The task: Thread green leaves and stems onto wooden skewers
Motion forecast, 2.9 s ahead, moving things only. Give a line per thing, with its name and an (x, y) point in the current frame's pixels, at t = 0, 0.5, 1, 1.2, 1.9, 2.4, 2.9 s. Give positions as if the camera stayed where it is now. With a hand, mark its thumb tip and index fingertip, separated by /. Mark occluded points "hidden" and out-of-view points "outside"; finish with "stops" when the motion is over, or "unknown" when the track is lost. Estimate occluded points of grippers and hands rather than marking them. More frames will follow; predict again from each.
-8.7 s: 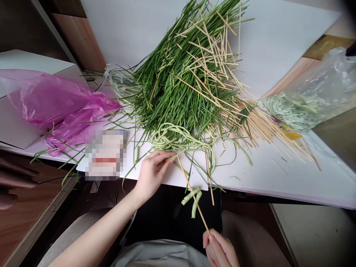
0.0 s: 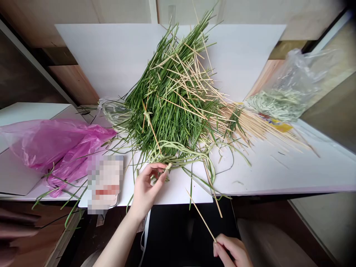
short pale green stem piece: hidden hidden hidden (153, 176) (183, 177) (184, 186) (184, 187)
left hand: (165, 172)/(165, 168) (162, 175)/(168, 164) (158, 181)/(162, 179) (157, 179)/(160, 177) (183, 183)/(184, 181) (186, 186)/(187, 183) (186, 186)/(189, 184)

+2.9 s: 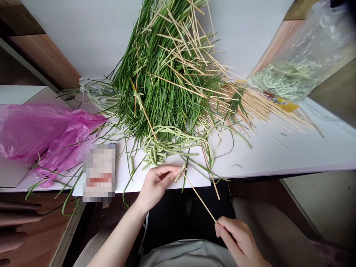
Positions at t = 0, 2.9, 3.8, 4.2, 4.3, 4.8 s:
short pale green stem piece: (180, 173) (214, 206) (204, 209) stops
short pale green stem piece: hidden hidden hidden (176, 166) (182, 169) (182, 171)
left hand: (182, 172)/(185, 170) (217, 215)/(215, 210) (139, 160)/(140, 158) (171, 169)/(174, 168) (178, 172)/(181, 171) (181, 176)/(181, 173)

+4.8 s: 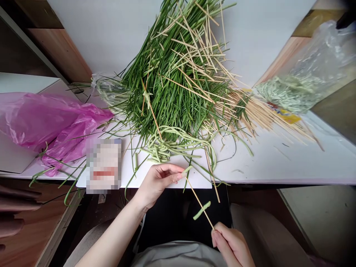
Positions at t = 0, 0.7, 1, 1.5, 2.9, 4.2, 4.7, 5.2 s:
thin wooden skewer: (202, 207) (203, 208) (209, 204) (202, 208) hidden (198, 207) (207, 205) (223, 174)
short pale green stem piece: (202, 210) (204, 213) (210, 210) (203, 212) hidden (197, 209) (203, 196) (222, 175)
short pale green stem piece: (186, 171) (190, 178) (208, 204) (201, 207) hidden (195, 204) (200, 193) (217, 174)
slender green stem piece: hidden hidden hidden hidden (169, 165) (182, 173) (191, 192) (179, 173)
left hand: (185, 175)/(185, 172) (196, 185)/(193, 185) (201, 199)/(202, 194) (153, 166)/(159, 164) (162, 170)/(159, 168) (176, 176)/(175, 176) (189, 191)/(195, 182) (170, 177)/(167, 174)

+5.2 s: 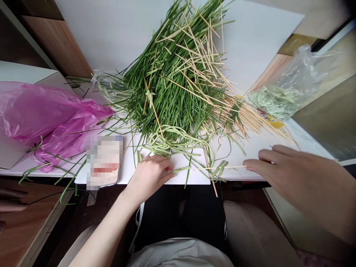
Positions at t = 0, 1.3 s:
thin wooden skewer: (224, 168) (205, 163)
short pale green stem piece: (222, 169) (204, 165)
short pale green stem piece: (218, 168) (200, 165)
right hand: (261, 166)/(248, 172) (246, 161)/(237, 169)

